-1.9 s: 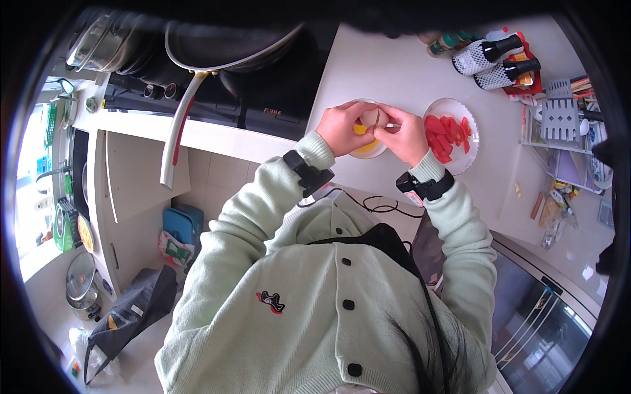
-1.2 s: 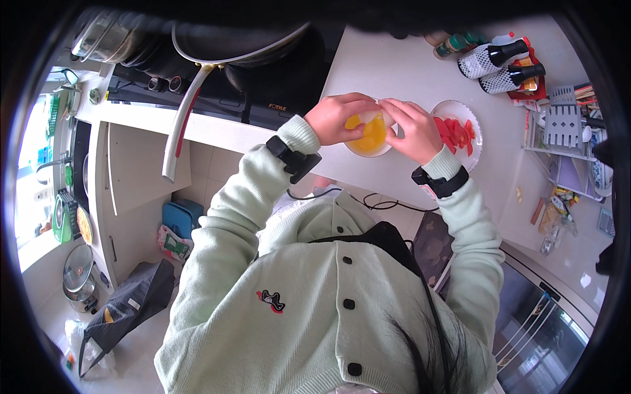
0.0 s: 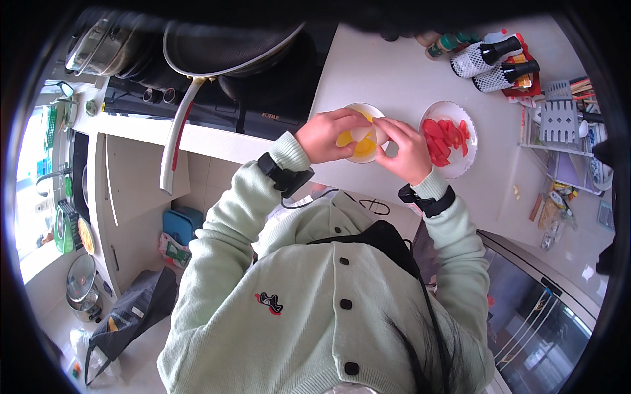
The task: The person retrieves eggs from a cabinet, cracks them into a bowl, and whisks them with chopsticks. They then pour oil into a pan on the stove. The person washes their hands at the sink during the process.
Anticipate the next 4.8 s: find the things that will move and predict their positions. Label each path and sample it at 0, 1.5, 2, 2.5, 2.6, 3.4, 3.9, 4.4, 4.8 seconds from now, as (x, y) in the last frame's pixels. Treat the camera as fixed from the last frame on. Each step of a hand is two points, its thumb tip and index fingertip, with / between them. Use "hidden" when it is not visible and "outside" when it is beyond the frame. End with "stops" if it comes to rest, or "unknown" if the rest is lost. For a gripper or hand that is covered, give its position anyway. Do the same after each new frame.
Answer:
pale egg / eggshell: (365, 132) (226, 292) hidden hidden hidden hidden hidden hidden hidden
pale egg / eggshell: hidden hidden hidden hidden hidden hidden hidden (215, 136) (220, 180)
white cabinet door: (133, 177) (133, 177) (133, 177) (133, 177) (133, 177) (133, 177) (133, 177) (158, 194) (150, 167)
left hand: (352, 144)/(368, 125) (233, 293)/(221, 289) (243, 282)/(229, 290) (196, 225)/(188, 233) (186, 215)/(181, 223) (164, 220)/(160, 215) (164, 218)/(160, 215) (145, 241)/(142, 230) (148, 221)/(155, 209)
right hand: (380, 145)/(377, 120) (242, 272)/(232, 254) (203, 240)/(202, 227) (220, 153)/(224, 153) (223, 141)/(228, 141) (219, 101)/(220, 96) (214, 96)/(216, 91) (212, 139)/(213, 130) (214, 183)/(220, 174)

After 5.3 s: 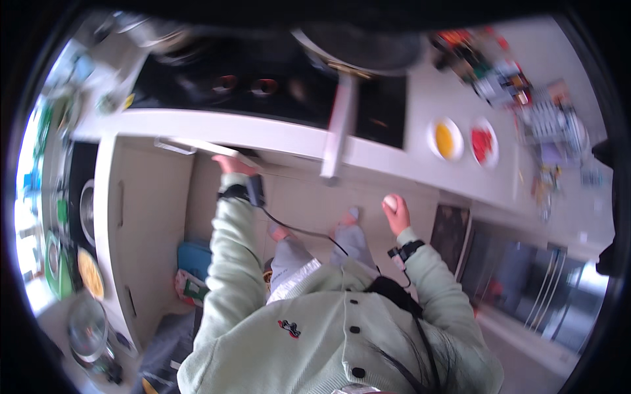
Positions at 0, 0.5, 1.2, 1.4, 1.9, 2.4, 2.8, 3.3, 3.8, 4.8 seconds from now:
pale egg / eggshell: (390, 203) (468, 184) (481, 177) (482, 162) (471, 132) (459, 109) (449, 111) (452, 110) (452, 116) (457, 119)
left hand: (210, 153)/(227, 149) (265, 182)/(267, 191) (411, 170)/(408, 174) (442, 157)/(441, 156) (470, 138)/(475, 122) (458, 117)/(456, 102) (449, 118)/(447, 105) (451, 121)/(450, 104) (447, 124)/(452, 107) (448, 126)/(458, 114)
right hand: (384, 204)/(391, 195) (470, 182)/(468, 177) (484, 177)/(482, 169) (492, 158)/(479, 148) (482, 120)/(466, 127) (465, 115)/(459, 104) (452, 118)/(450, 105) (454, 117)/(454, 104) (455, 126)/(454, 107) (462, 126)/(464, 107)

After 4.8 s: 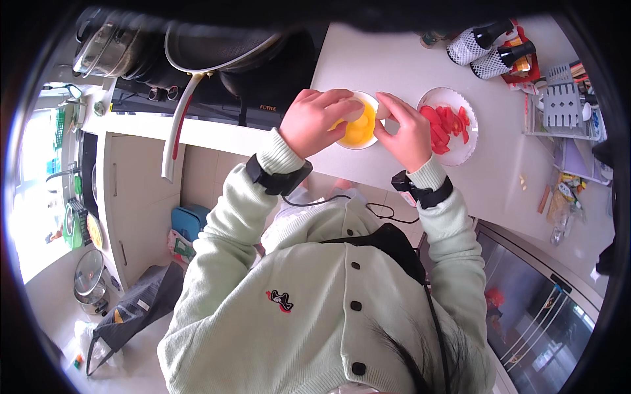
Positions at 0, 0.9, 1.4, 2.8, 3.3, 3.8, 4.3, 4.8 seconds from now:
pale egg / eggshell: (363, 110) (284, 196) (228, 276) hidden hidden hidden hidden hidden
left hand: (340, 120)/(355, 103) (286, 207)/(284, 182) (229, 284)/(226, 275) (119, 177)/(124, 177) (122, 174)/(124, 173) (123, 176)/(124, 175) (110, 160)/(113, 160) (131, 178)/(134, 178)
right hand: (381, 119)/(380, 93) (296, 205)/(279, 185) (215, 293)/(198, 282) (101, 146)/(103, 147) (112, 150)/(115, 152) stops

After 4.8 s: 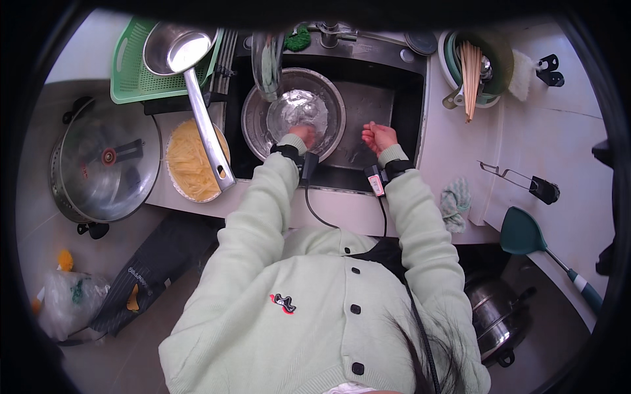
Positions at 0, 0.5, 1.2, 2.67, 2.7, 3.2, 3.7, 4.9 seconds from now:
light green dish cloth: (455, 204) (455, 204) (464, 189) (479, 204) stops
left hand: (311, 127)/(311, 127) (372, 132)/(368, 139) (442, 174)/(447, 166) (416, 204)/(443, 172) (414, 218)/(444, 190) (364, 336)/(372, 333) (374, 373)/(381, 373) outside
right hand: (367, 126)/(362, 126) (387, 118)/(384, 131) (445, 196)/(450, 194) (406, 221)/(435, 214) (404, 236)/(432, 230) (331, 344)/(334, 343) (341, 384)/(345, 385) outside

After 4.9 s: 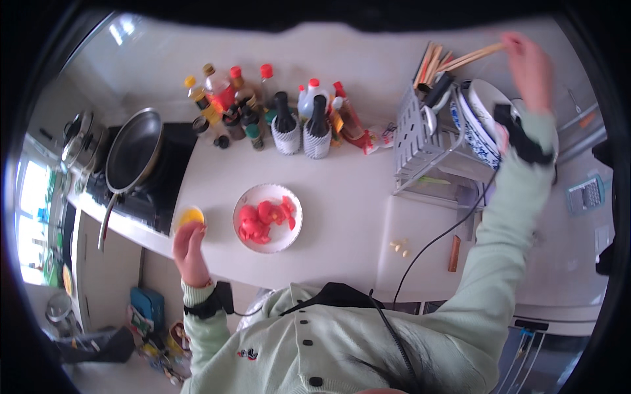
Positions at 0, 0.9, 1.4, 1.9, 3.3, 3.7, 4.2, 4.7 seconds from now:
small white bowl of eggs: (191, 219) (191, 219) (203, 217) (195, 218) (177, 210) stops
pair of wooden chopsticks: (471, 57) (234, 245) (207, 230) (213, 230) (214, 240) (213, 243) (216, 247) (208, 236)
left hand: (198, 230)/(200, 225) (210, 259)/(202, 240) (194, 230)/(198, 215) (188, 228)/(193, 213) (126, 192)/(131, 182) (126, 190)/(128, 179) (130, 187)/(129, 181) (125, 185)/(121, 182)
right hand: (505, 42)/(509, 40) (226, 226)/(226, 240) (204, 229)/(205, 227) (210, 223)/(211, 220) (207, 234)/(216, 230) (207, 235)/(215, 231) (210, 238)/(219, 235) (203, 230)/(211, 226)

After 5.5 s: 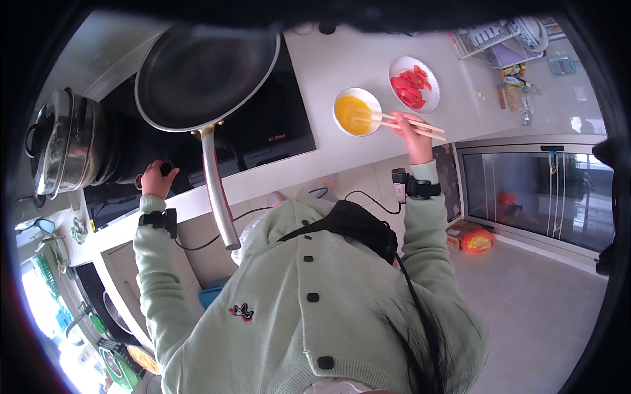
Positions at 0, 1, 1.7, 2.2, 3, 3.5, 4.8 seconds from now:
small white bowl of eggs: (357, 111) (357, 111) (371, 120) (363, 121) (371, 123) stops
pair of wooden chopsticks: (399, 122) (417, 131) (417, 111) (413, 117) (410, 106) (406, 118) (415, 123)
round stove knob: (166, 168) (182, 176) stops
left hand: (177, 170)/(164, 162) (228, 212)/(218, 206) (366, 144)/(338, 126) (362, 141)/(336, 127) unknown
right hand: (398, 120)/(395, 116) (412, 126)/(406, 124) (413, 117)/(405, 115) (409, 112)/(401, 112) (402, 108)/(398, 107) (395, 121)/(392, 114) (411, 119)/(403, 119)

